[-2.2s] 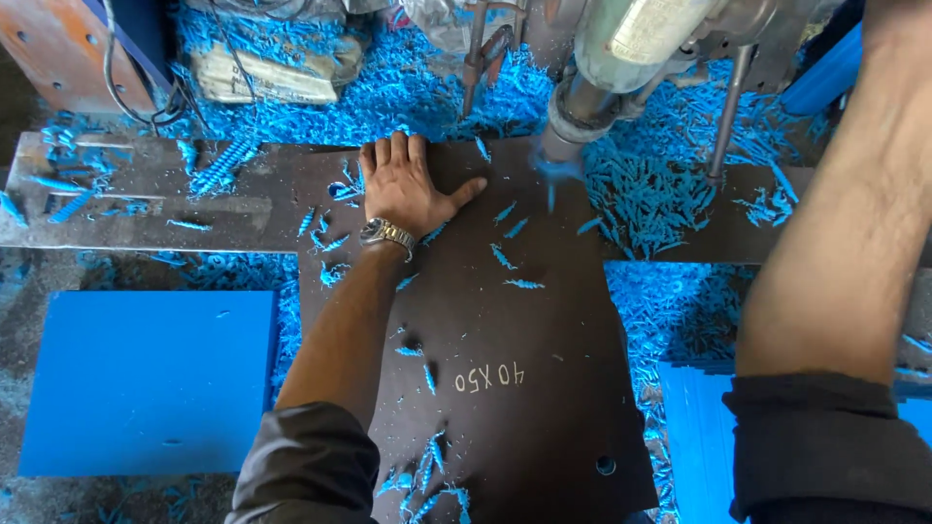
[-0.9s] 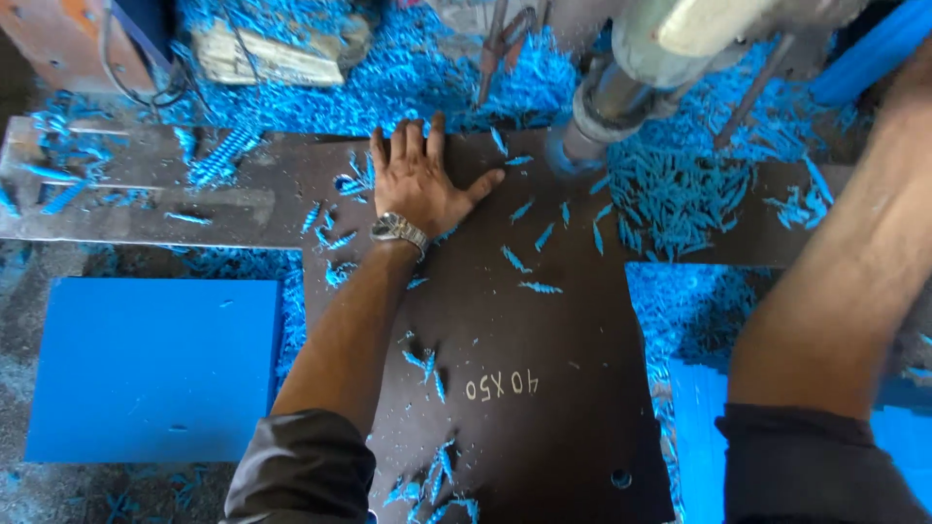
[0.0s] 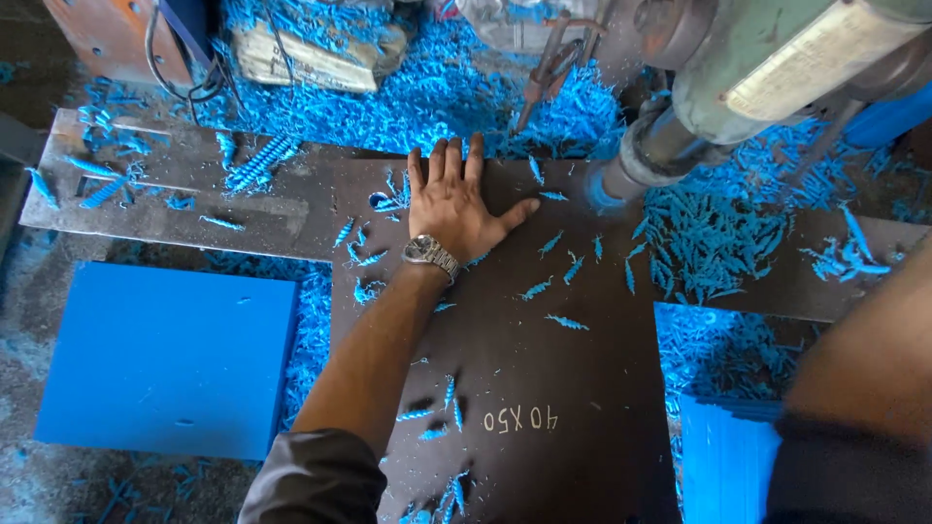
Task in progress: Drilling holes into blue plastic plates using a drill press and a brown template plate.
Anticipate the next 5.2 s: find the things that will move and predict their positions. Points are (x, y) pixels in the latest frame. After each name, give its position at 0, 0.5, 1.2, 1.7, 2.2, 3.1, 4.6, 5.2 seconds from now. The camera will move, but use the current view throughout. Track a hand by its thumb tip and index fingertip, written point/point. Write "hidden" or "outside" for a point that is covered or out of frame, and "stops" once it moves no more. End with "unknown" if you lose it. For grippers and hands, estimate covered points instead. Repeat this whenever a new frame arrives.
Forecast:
brown template plate marked 40X50: (498, 371) (509, 369) (501, 404) (455, 383) (504, 408) (529, 435) hidden (878, 368)
blue plastic plate: hidden hidden hidden hidden hidden hidden (499, 391) (500, 412)
left hand: (536, 204)/(470, 132) (539, 202)/(472, 131) (483, 193)/(426, 143) (325, 196)/(249, 182) (319, 309)/(265, 325) (353, 409)/(314, 424) (689, 299)/(688, 279) (434, 411)/(442, 403)
right hand: outside/(887, 92) (825, 116)/(767, 143) (657, 509)/(660, 463) (686, 327)/(680, 315) (683, 338)/(670, 330) (712, 339)/(695, 350) unknown

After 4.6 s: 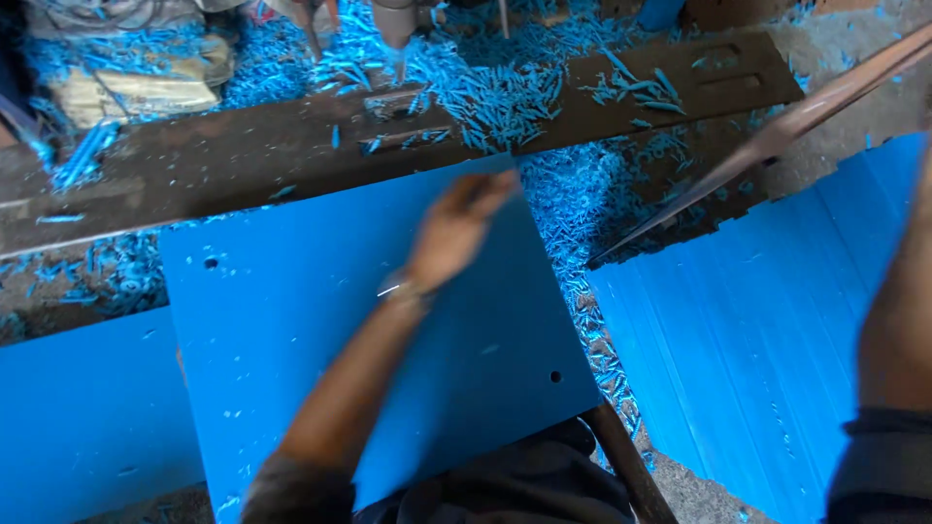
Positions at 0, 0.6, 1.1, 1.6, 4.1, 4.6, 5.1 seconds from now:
brown template plate marked 40X50: hidden (694, 212) (680, 202) (678, 217) (791, 204) stops
blue plastic plate: (379, 342) (367, 353) (367, 353) (367, 353) outside outside outside
left hand: (501, 200)/(505, 186) (293, 369)/(310, 364) (306, 374)/(320, 370) (311, 384)/(321, 379) (910, 235)/(909, 251) (927, 77)/(917, 83) outside

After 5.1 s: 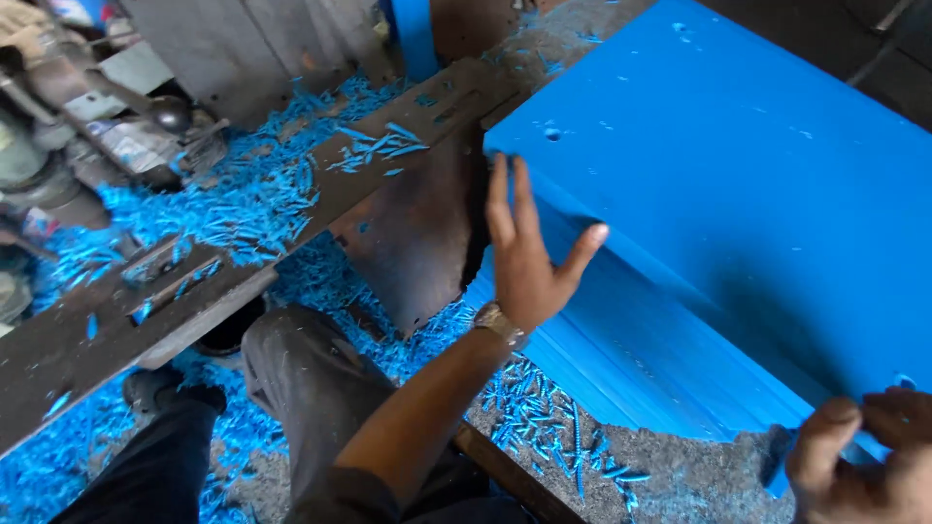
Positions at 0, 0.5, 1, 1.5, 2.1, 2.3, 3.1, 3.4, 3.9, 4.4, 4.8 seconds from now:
blue plastic plate: (743, 196) (777, 169) (734, 204) hidden hidden hidden hidden hidden hidden hidden hidden
left hand: (603, 231)/(514, 157) (625, 195)/(549, 123) (530, 269)/(502, 211) outside outside outside outside outside outside outside outside
right hand: (884, 406)/(884, 407) (861, 323)/(859, 329) (723, 349)/(730, 367) outside outside outside outside outside outside outside outside

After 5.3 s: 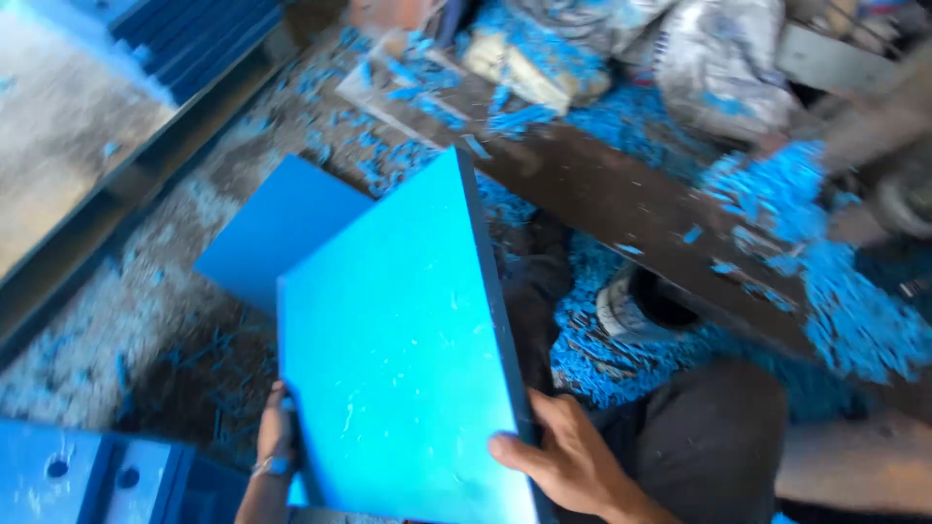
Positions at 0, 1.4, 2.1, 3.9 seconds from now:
brown template plate marked 40X50: (859, 463) (859, 463) (856, 454) (757, 449)
blue plastic plate: (400, 357) (620, 432) (726, 424) (535, 276)
left hand: (277, 383)/(302, 387) (462, 363)/(421, 341) (801, 482)/(828, 425) (537, 329)/(527, 326)
right hand: (495, 442)/(490, 420) outside outside outside

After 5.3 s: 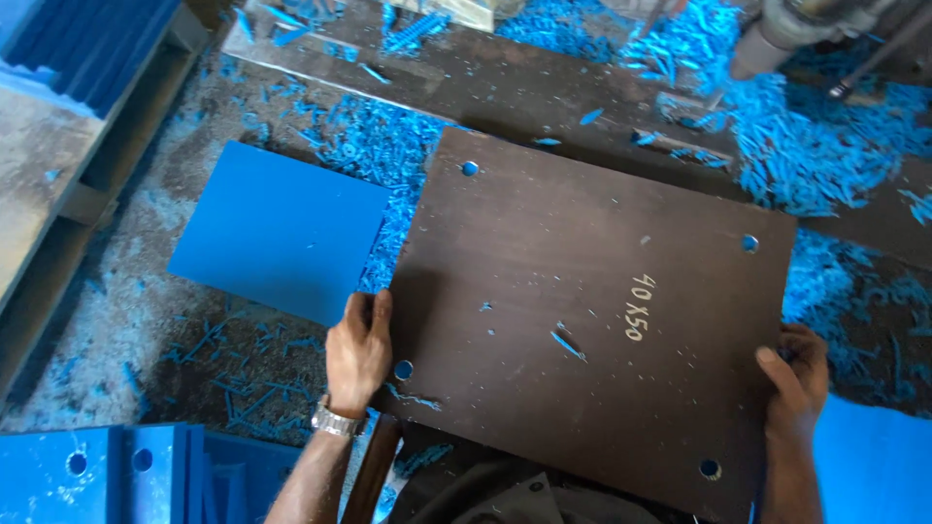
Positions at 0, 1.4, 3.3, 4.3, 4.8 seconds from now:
brown template plate marked 40X50: (582, 313) (594, 319) (524, 285) (580, 269) (593, 250)
left hand: (382, 292)/(374, 312) (622, 358)/(651, 351) (487, 404)/(482, 376) (572, 422)/(612, 384) (547, 402)/(628, 352)
right hand: (767, 355)/(783, 340) (557, 393)/(550, 349) (873, 165)/(901, 156) unknown

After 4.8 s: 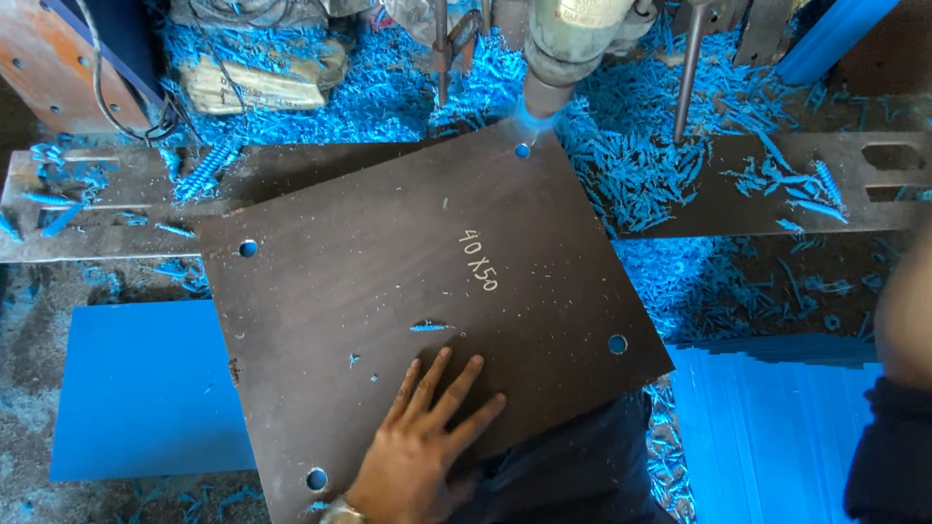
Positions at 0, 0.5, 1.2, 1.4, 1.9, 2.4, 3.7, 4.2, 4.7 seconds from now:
drill press feed handle: hidden (810, 72) (707, 105) (698, 111) (699, 111) (693, 102) (686, 88) (683, 87) (682, 79)
left hand: (458, 468)/(504, 394) (475, 204)/(432, 135) (487, 195)/(434, 144) (489, 196)/(436, 143) (489, 200)/(435, 142) (490, 200)/(436, 143) (493, 199)/(443, 146) stops

